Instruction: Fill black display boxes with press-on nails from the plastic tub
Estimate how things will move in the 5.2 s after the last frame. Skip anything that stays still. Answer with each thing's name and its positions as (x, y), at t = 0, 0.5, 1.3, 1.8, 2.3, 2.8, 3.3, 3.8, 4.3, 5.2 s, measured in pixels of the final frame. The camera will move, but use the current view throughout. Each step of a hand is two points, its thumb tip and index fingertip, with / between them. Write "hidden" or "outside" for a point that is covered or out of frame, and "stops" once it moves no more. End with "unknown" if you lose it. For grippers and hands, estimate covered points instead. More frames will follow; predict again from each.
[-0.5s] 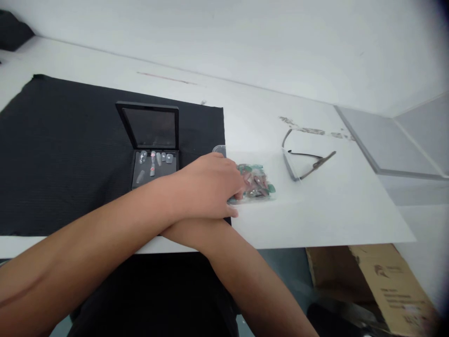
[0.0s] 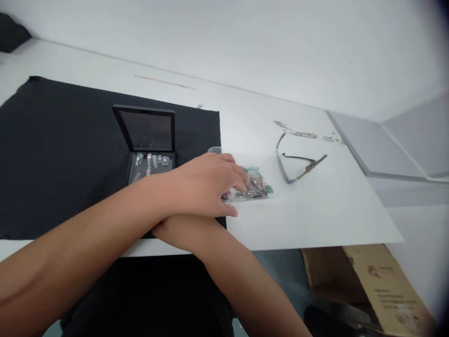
green press-on nail: hidden (275, 153) (261, 160) (239, 167) (175, 160) (177, 172) (189, 169) (206, 167) (257, 170) hidden
slim grey press-on nail: hidden hidden hidden hidden (178, 151) (183, 159) (185, 154) (191, 159) (186, 155) (171, 147)
left hand: (236, 214)/(242, 199) (269, 185)/(275, 158) (260, 170)/(277, 143) (246, 158)/(255, 158) (178, 142)/(194, 144) (182, 152)/(197, 150) (181, 145)/(196, 147) (191, 155)/(206, 155) (185, 151)/(203, 144) (173, 144)/(183, 130)

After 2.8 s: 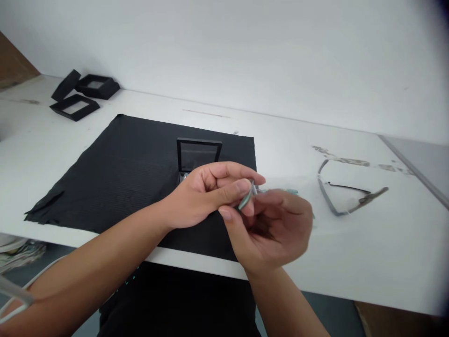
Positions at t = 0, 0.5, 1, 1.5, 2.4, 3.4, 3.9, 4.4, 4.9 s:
green press-on nail: (245, 199) (252, 197) (269, 197) (322, 206) hidden hidden hidden hidden hidden
slim grey press-on nail: (251, 189) (251, 185) (256, 189) (251, 186) (236, 177) (250, 184) (251, 187) (243, 184) (241, 178)
left hand: (251, 184)/(265, 183) (249, 177)/(261, 180) (258, 187)/(270, 187) (251, 183)/(268, 178) (238, 175)/(250, 165) (250, 184)/(240, 182) (254, 188)/(244, 186) (249, 186)/(248, 183) (242, 178)/(245, 175)
right hand: (221, 204)/(252, 202) (235, 199)/(252, 185) (262, 194)/(253, 186) (313, 200)/(294, 192) (267, 174)/(280, 148) (248, 190)/(241, 183) (250, 191)/(261, 171) (248, 188)/(250, 180) (239, 188)/(244, 177)

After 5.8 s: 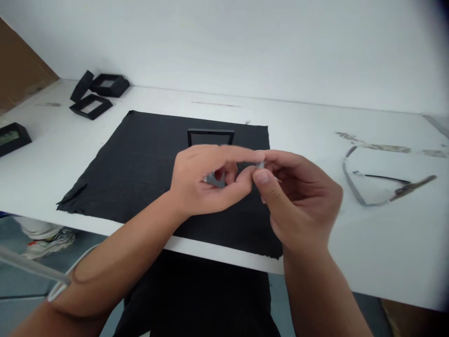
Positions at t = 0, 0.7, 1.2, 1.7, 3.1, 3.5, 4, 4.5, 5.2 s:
slim grey press-on nail: (260, 166) (215, 189) (215, 188) (212, 188) hidden hidden hidden hidden (223, 183)
left hand: (253, 169)/(270, 161) (174, 109)/(183, 113) (184, 112)/(195, 118) (182, 110)/(191, 119) (229, 158)/(244, 172) (224, 159)/(242, 171) (228, 168)/(240, 183) (238, 187)/(262, 172) (282, 239)/(310, 234)
right hand: (254, 169)/(256, 155) (217, 194)/(218, 188) (215, 191)/(213, 187) (217, 191)/(215, 187) (211, 185)/(215, 190) (213, 182)/(219, 190) (257, 208)/(269, 227) (322, 189)/(313, 183) (297, 184)/(300, 186)

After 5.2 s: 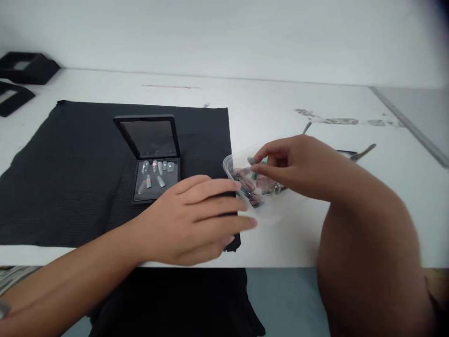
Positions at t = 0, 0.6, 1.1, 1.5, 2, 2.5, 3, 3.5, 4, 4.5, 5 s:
clear plastic tub of press-on nails: (258, 184) (258, 184) (258, 184) (258, 184) (258, 184) (258, 184) (258, 184) (257, 184) (267, 149) stops
wide silver-grey press-on nail: (251, 161) (287, 144) (349, 149) (286, 147) (287, 152) (243, 198) (226, 179) (205, 174) (178, 153) (189, 178) (198, 185)
small jeweled silver press-on nail: hidden hidden hidden hidden hidden (248, 209) (251, 181) (227, 188) stops
left hand: (228, 236)/(253, 226) (226, 229)/(254, 220) (223, 225)/(250, 216) (222, 222)/(250, 211) (220, 220)/(247, 216) (243, 214)/(254, 179) (232, 196)/(217, 189) (203, 171)/(197, 186) (174, 144)/(180, 160) (187, 166)/(183, 185) (196, 160)/(195, 194)
right hand: (251, 169)/(256, 171) (284, 159)/(287, 166) (357, 162)/(331, 168) (284, 152)/(312, 164) (281, 147)/(306, 171) (246, 206)/(270, 220) (253, 179)/(261, 201) (246, 155)/(263, 170) (275, 124)/(276, 124) (206, 184)/(197, 156) (191, 204)/(174, 176)

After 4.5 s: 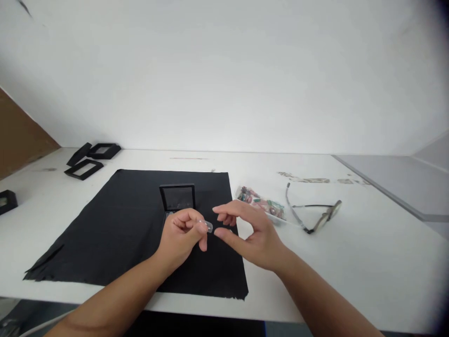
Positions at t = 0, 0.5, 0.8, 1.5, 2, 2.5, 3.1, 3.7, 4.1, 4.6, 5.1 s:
wide silver-grey press-on nail: (208, 227) (214, 231) (214, 230) (210, 223) (297, 191) (207, 221) (192, 232) (190, 232) (188, 231) stops
left hand: (209, 220)/(203, 231) (213, 216)/(211, 238) (217, 223)/(210, 238) (208, 213)/(204, 234) unknown
right hand: (218, 230)/(213, 214) (211, 242)/(202, 225) (208, 246)/(203, 225) (205, 235)/(197, 221) (299, 201)/(281, 178) (207, 236)/(202, 215) (189, 239)/(189, 230) (190, 235)/(192, 228) (189, 231)/(202, 233) stops

